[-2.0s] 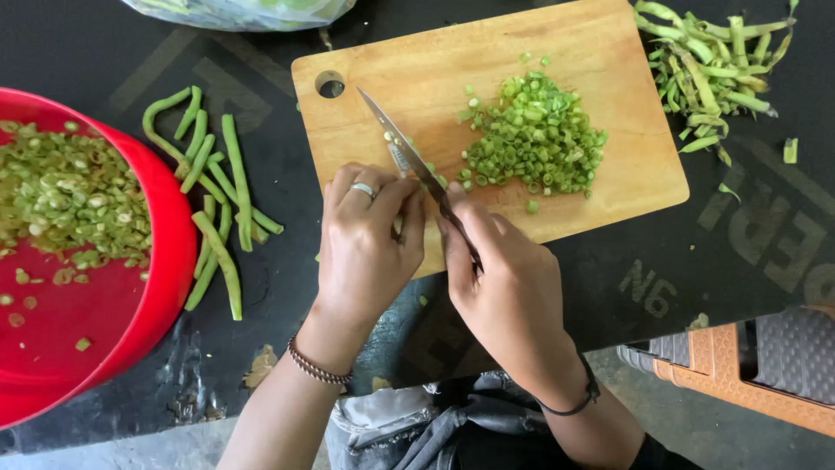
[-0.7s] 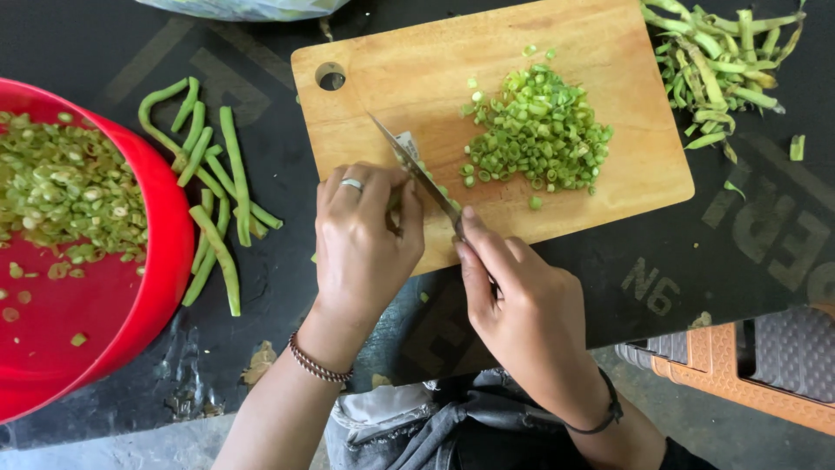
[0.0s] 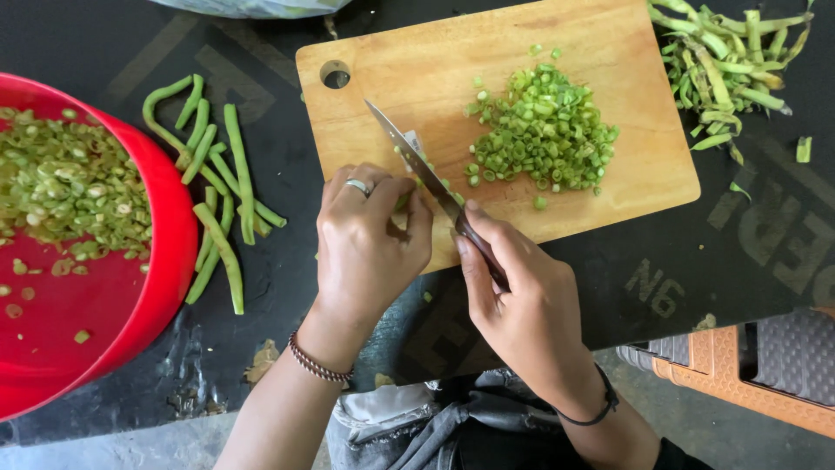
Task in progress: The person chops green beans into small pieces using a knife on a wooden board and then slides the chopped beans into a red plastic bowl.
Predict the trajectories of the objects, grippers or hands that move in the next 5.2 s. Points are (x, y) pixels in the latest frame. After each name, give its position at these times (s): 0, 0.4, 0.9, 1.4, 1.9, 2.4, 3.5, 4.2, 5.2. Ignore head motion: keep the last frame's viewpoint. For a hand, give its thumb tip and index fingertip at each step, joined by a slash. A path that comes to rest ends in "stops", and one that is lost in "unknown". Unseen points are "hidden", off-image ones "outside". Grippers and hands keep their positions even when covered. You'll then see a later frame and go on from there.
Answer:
small knife with brown handle: (440, 195) (433, 186) (429, 187) (440, 206) (443, 203) (463, 202) (420, 182) (446, 200) (444, 219)
green bean: (403, 206) (401, 218) (399, 215) (399, 209) (406, 213) (414, 199) (398, 214) (398, 201) (402, 228)
left hand: (411, 195)/(410, 187) (412, 197)/(413, 188) (410, 195)/(408, 187) (411, 196)/(407, 187) (420, 196)/(418, 195) (418, 200)/(414, 190) (406, 197)/(404, 190) (402, 199)/(400, 192) (413, 212)/(411, 214)
right hand: (462, 240)/(469, 208) (455, 230)/(459, 198) (451, 233)/(454, 198) (464, 262)/(463, 221) (469, 257)/(465, 218) (484, 249)/(492, 214) (445, 234)/(441, 194) (470, 248)/(478, 213) (466, 259)/(471, 226)

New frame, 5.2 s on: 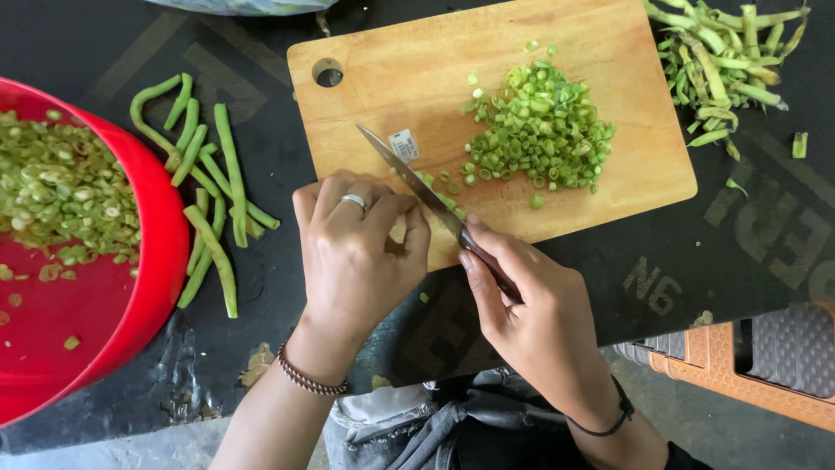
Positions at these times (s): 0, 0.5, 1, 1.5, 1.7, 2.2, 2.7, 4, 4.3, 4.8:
small knife with brown handle: (444, 214) (412, 191) (426, 204) (506, 168) (470, 203) (481, 197) (462, 214) (465, 223) (470, 217) (446, 211)
green bean: (401, 223) (400, 223) (394, 219) (395, 228) (395, 226) (412, 205) (409, 216) (404, 215) (406, 217) (402, 223)
left hand: (411, 208)/(409, 209) (410, 210)/(407, 211) (398, 197)/(394, 203) (405, 208)/(408, 204) (407, 203)/(410, 201) (422, 204)/(424, 195) (420, 211)/(430, 197) (414, 204)/(410, 197) (417, 207)/(415, 200) (417, 206)/(415, 204)
right hand: (466, 254)/(470, 221) (439, 237)/(435, 199) (458, 254)/(450, 215) (521, 207)/(535, 178) (488, 240)/(503, 208) (497, 234)/(517, 214) (481, 253)/(496, 229) (487, 263)/(490, 241) (489, 252)/(500, 233) (470, 253)/(474, 235)

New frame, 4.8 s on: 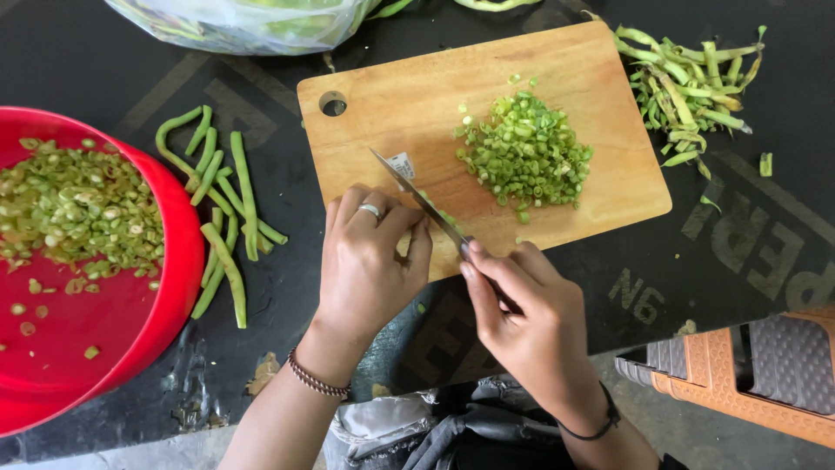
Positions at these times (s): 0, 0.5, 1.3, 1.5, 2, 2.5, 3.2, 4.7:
small knife with brown handle: (446, 227) (426, 208) (445, 227) (442, 226) (418, 204) (459, 218) (434, 219) (435, 219)
right hand: (469, 266)/(472, 248) (451, 248)/(445, 229) (469, 262)/(474, 240) (466, 263)/(468, 239) (444, 243)/(438, 220) (479, 251)/(487, 232) (456, 253)/(458, 232) (460, 255)/(461, 234)

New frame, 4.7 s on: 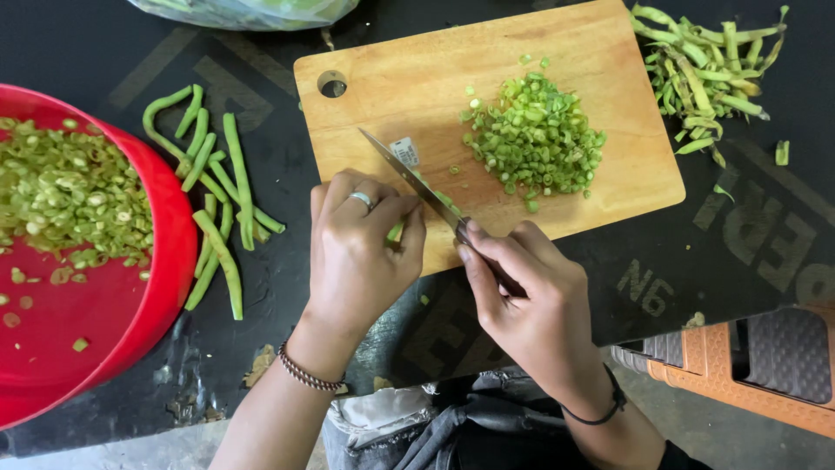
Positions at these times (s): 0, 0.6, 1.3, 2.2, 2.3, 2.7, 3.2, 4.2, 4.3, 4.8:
small knife with brown handle: (442, 211) (412, 186) (458, 210) (425, 201) (421, 198) (410, 186) (440, 224) (468, 223) (465, 223) (440, 207)
left hand: (415, 209)/(414, 205) (407, 208)/(407, 206) (406, 203)/(399, 201) (404, 204)/(402, 200) (401, 205)/(402, 201) (399, 201)/(399, 200) (393, 195)/(390, 195) (426, 216)/(424, 214) (425, 216)/(424, 212) (417, 217)/(421, 208)
right hand: (468, 250)/(470, 228) (436, 230)/(433, 208) (477, 247)/(484, 227) (453, 238)/(452, 217) (444, 237)/(445, 217) (439, 234)/(432, 211) (465, 265)/(467, 243) (490, 260)/(501, 236) (486, 258)/(497, 237) (461, 243)/(465, 224)

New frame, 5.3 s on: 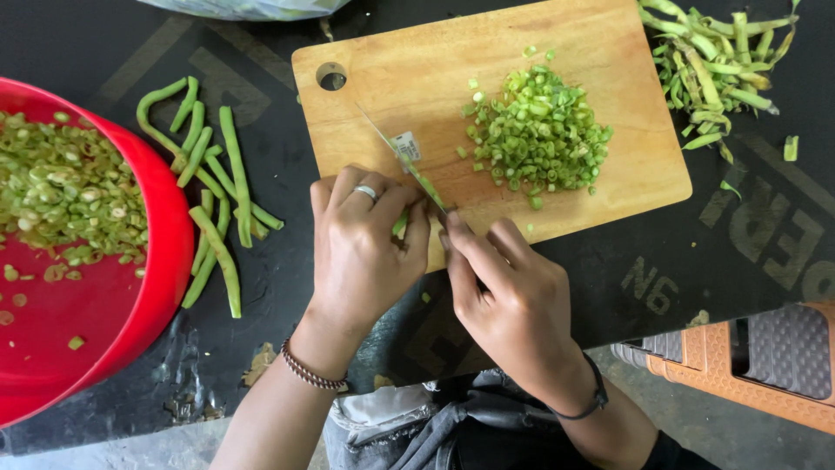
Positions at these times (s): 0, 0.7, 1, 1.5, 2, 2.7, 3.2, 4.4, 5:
small knife with brown handle: (431, 193) (451, 208) (439, 203) (427, 195) (454, 216) (418, 191) (444, 207) (408, 179) (446, 199)
green bean: (401, 225) (401, 222) (397, 227) (397, 226) (401, 215) (394, 225) (391, 225) (392, 214) (385, 207)
left hand: (417, 204)/(416, 198) (420, 209)/(419, 202) (418, 207)/(417, 201) (414, 208)/(412, 204) (413, 210)/(406, 208) (413, 213)/(408, 208) (411, 208)/(412, 202) (405, 207)/(403, 200) (397, 200)/(398, 187)
right hand: (456, 243)/(449, 217) (473, 248)/(481, 226) (465, 245)/(469, 225) (452, 246)/(446, 224) (474, 256)/(482, 231) (444, 235)/(443, 215) (467, 246)/(472, 224) (435, 226)/(429, 204) (465, 234)/(473, 214)

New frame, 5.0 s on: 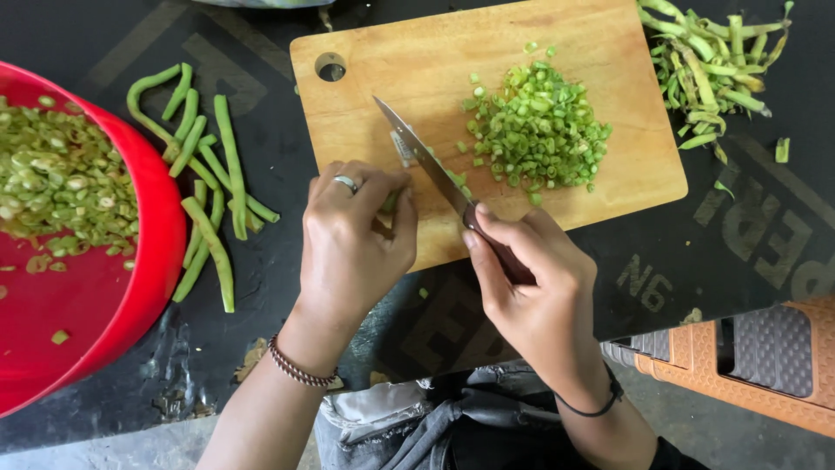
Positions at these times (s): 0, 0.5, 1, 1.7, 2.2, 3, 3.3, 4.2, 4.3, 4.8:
small knife with brown handle: (453, 195) (434, 202) (406, 171) (513, 177) (465, 209) (422, 177) (429, 190) (449, 207) (448, 207) (418, 178)
green bean: (390, 202) (387, 202) (387, 206) (414, 201) (408, 210) (401, 216) (397, 213) (401, 203) (400, 204) (393, 214)
left hand: (402, 195)/(404, 182) (400, 191)/(398, 189) (400, 192)/(398, 190) (419, 207)/(419, 195) (419, 205)/(421, 197) (416, 206)/(417, 197) (413, 199)/(413, 198) stops
right hand: (471, 231)/(481, 210) (454, 241)/(460, 218) (433, 219)/(427, 196) (530, 212)/(540, 196) (486, 243)/(497, 222) (444, 219)/(444, 193) (452, 233)/(453, 207) (470, 246)/(478, 224) (467, 244)/(475, 222) (442, 219)/(442, 198)

